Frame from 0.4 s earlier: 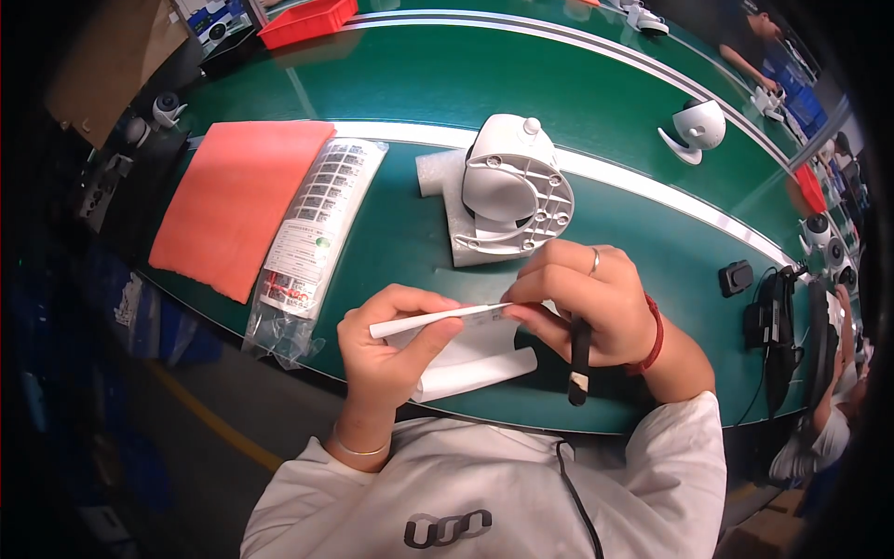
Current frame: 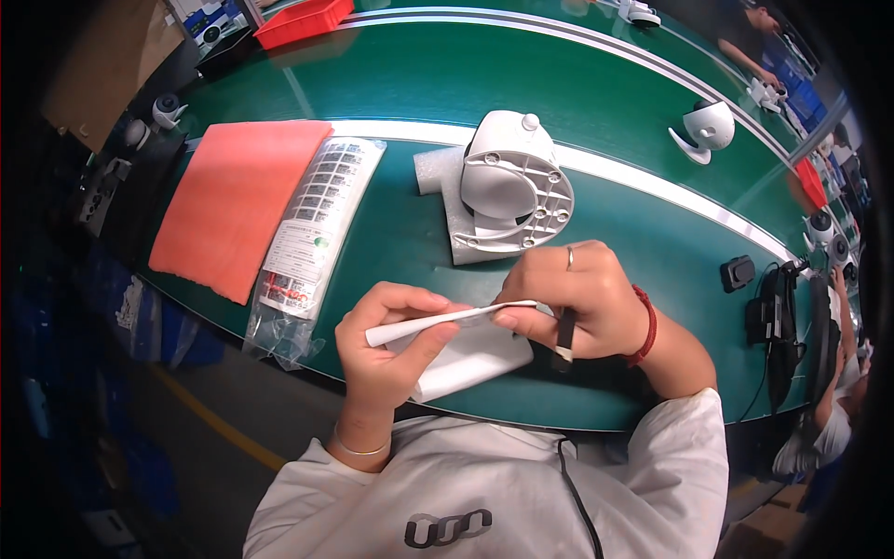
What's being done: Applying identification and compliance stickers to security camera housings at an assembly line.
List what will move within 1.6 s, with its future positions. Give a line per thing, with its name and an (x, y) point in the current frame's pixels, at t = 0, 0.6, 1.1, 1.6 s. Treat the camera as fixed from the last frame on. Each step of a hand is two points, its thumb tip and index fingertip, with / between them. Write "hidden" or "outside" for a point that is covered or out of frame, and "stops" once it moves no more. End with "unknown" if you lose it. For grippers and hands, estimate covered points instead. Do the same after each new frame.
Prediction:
white sticker sheet: (454, 340) (440, 308) (445, 308) (451, 318)
black tweezers: (566, 333) (667, 267) (635, 271) (643, 305)
left hand: (455, 322)/(436, 304) (435, 297)/(408, 254) (439, 289)/(406, 237) (443, 307)/(414, 248)
right hand: (504, 319)/(511, 309) (684, 245)/(606, 242) (552, 301)/(539, 236) (554, 272)/(556, 246)

